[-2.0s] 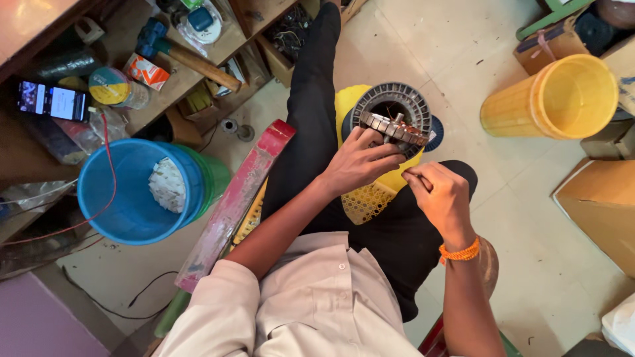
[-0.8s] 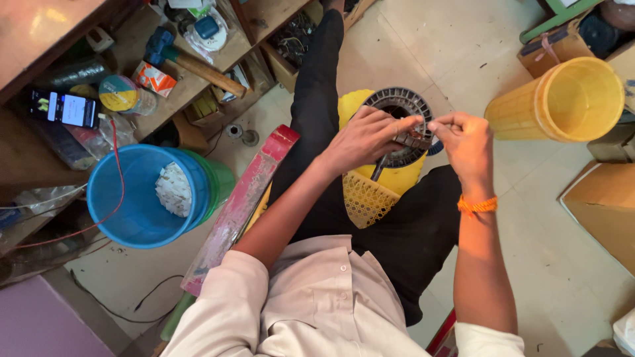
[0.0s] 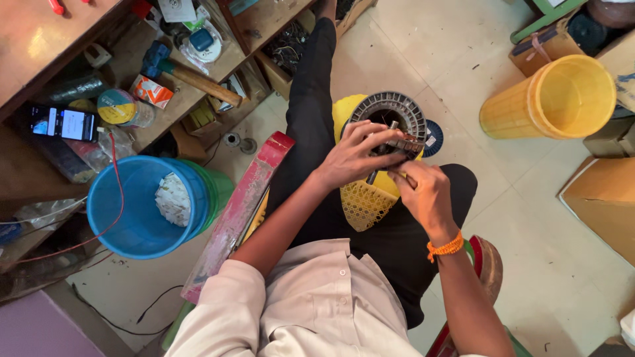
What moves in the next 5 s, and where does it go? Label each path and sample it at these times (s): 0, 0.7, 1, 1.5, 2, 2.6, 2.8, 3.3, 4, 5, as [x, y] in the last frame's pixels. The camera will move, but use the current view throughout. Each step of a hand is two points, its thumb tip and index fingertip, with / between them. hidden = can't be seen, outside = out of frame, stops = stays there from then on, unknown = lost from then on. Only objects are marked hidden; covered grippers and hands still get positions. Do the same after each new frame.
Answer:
metal fan stator with copper windings: [398, 143] [383, 132] [387, 132] [401, 139] [396, 141] [398, 140] [396, 138] [386, 131] [390, 132] [392, 138]
left hand: [383, 162]/[400, 155] [389, 152]/[383, 149] [390, 149]/[386, 146] [399, 152]/[412, 130] [396, 151]/[411, 134] [396, 150]/[412, 132] [391, 153]/[412, 142] [389, 152]/[382, 150] [390, 146]/[382, 152] [392, 150]/[408, 124]
right hand: [394, 173]/[397, 170] [402, 136]/[406, 137] [405, 126]/[405, 125] [430, 132]/[433, 133] [416, 157]/[417, 156] [417, 157]/[408, 151] [407, 164]/[399, 157] [408, 148]/[410, 147] [403, 122]/[404, 121] [416, 142]/[419, 144]

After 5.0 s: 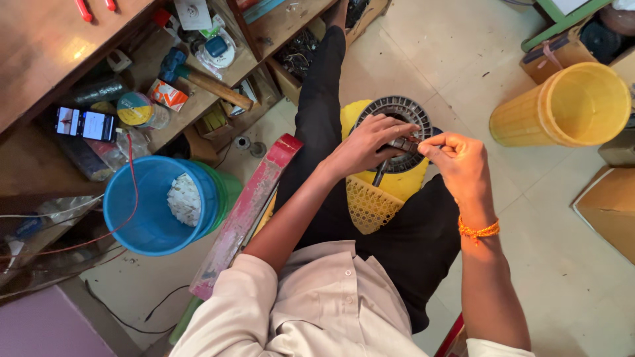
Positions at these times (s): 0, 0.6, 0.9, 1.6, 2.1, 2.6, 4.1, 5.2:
metal fan stator with copper windings: [400, 143] [409, 132] [401, 135] [402, 138] [408, 145] [407, 146] [400, 134] [404, 143]
left hand: [400, 155]/[416, 129] [406, 154]/[428, 144] [395, 169]/[403, 160] [398, 152]/[394, 148] [403, 156]/[421, 121] [401, 160]/[421, 143] [400, 152]/[392, 154] [405, 156]/[421, 129]
right hand: [424, 147]/[426, 149] [409, 158]/[412, 154] [413, 182]/[417, 180] [426, 124]/[430, 123] [435, 147]/[436, 145] [404, 167]/[406, 164] [415, 125]/[417, 126] [423, 151]/[427, 152]

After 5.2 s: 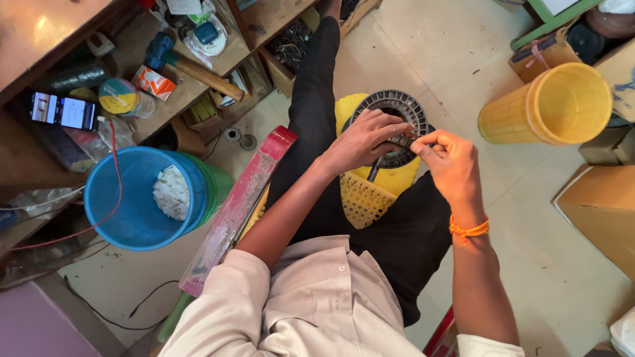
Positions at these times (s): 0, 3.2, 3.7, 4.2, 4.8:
left hand: [398, 151]/[414, 124] outside unknown

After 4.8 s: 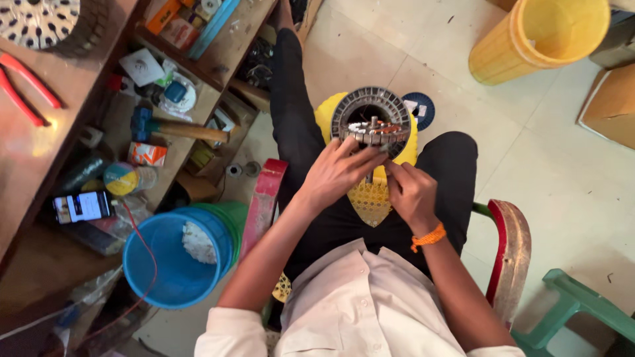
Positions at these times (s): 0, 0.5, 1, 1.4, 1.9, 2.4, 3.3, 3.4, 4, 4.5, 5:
metal fan stator with copper windings: [374, 135] [374, 129] [378, 129] [382, 129] [385, 134] [381, 138] [374, 129] [376, 129] [391, 128] [384, 133] [380, 126]
left hand: [365, 171]/[388, 150] [380, 152]/[376, 150] [384, 147]/[379, 149] [388, 144]/[383, 141] [376, 144]/[392, 111] [375, 154]/[399, 138] [385, 143]/[380, 150] [384, 144]/[379, 153] [393, 150]/[395, 118] [384, 141]/[392, 120] [375, 155]/[388, 143]
right hand: [391, 170]/[385, 163] [394, 131]/[397, 129] [397, 111]/[396, 110] [396, 103]/[397, 100] [420, 114]/[421, 115] [388, 161]/[389, 157] [391, 116]/[393, 115] [391, 116]/[393, 115] [412, 110]/[415, 110] [406, 136]/[409, 133] [390, 166]/[393, 167]

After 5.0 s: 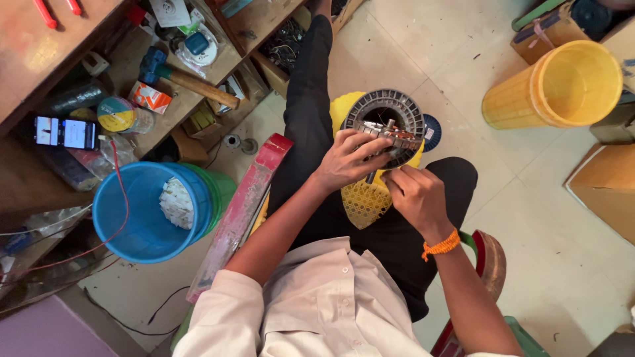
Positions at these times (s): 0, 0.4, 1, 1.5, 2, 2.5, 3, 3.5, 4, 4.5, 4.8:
metal fan stator with copper windings: [389, 135] [383, 132] [391, 134] [391, 144] [392, 142] [384, 135] [388, 135] [388, 142] [388, 145] [366, 141] [361, 140]
left hand: [376, 162]/[392, 154] [385, 151]/[377, 154] [392, 152]/[387, 147] [389, 156]/[403, 134] [376, 162]/[400, 154] [383, 160]/[377, 157] [381, 145]/[381, 147] [382, 152]/[401, 124] [386, 158]/[402, 137] [352, 177]/[371, 167] [357, 162]/[354, 157]
right hand: [387, 177]/[390, 178] [404, 135]/[408, 134] [418, 118]/[422, 118] [411, 153]/[412, 151] [391, 178]/[391, 175] [404, 141]/[408, 138] [405, 117]/[406, 115] [426, 144]/[426, 141] [388, 171]/[390, 166] [370, 194]/[370, 189] [372, 157]/[375, 156]

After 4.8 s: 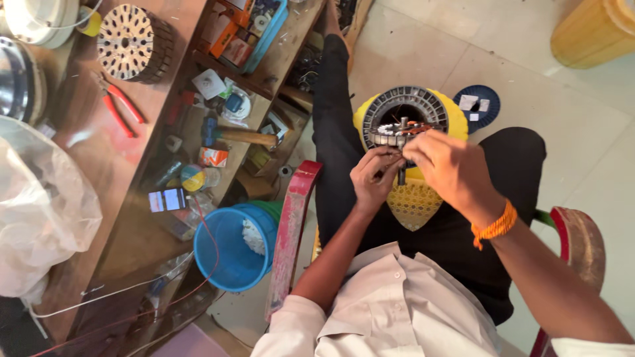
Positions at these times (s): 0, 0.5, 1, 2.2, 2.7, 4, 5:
metal fan stator with copper windings: [400, 137] [398, 136] [401, 139] [397, 133] [407, 136] [413, 132] [426, 132]
left hand: [402, 160]/[397, 156] [398, 145]/[396, 151] [397, 150]/[400, 118] [405, 145]/[400, 147] [407, 148]/[404, 116] [419, 150]/[411, 151] [423, 150]/[415, 131]
right hand: [409, 154]/[412, 152] [411, 112]/[414, 110] [426, 138]/[429, 134] [407, 120]/[409, 116] [429, 126]/[430, 122] [439, 146]/[443, 143] [451, 112]/[456, 110]

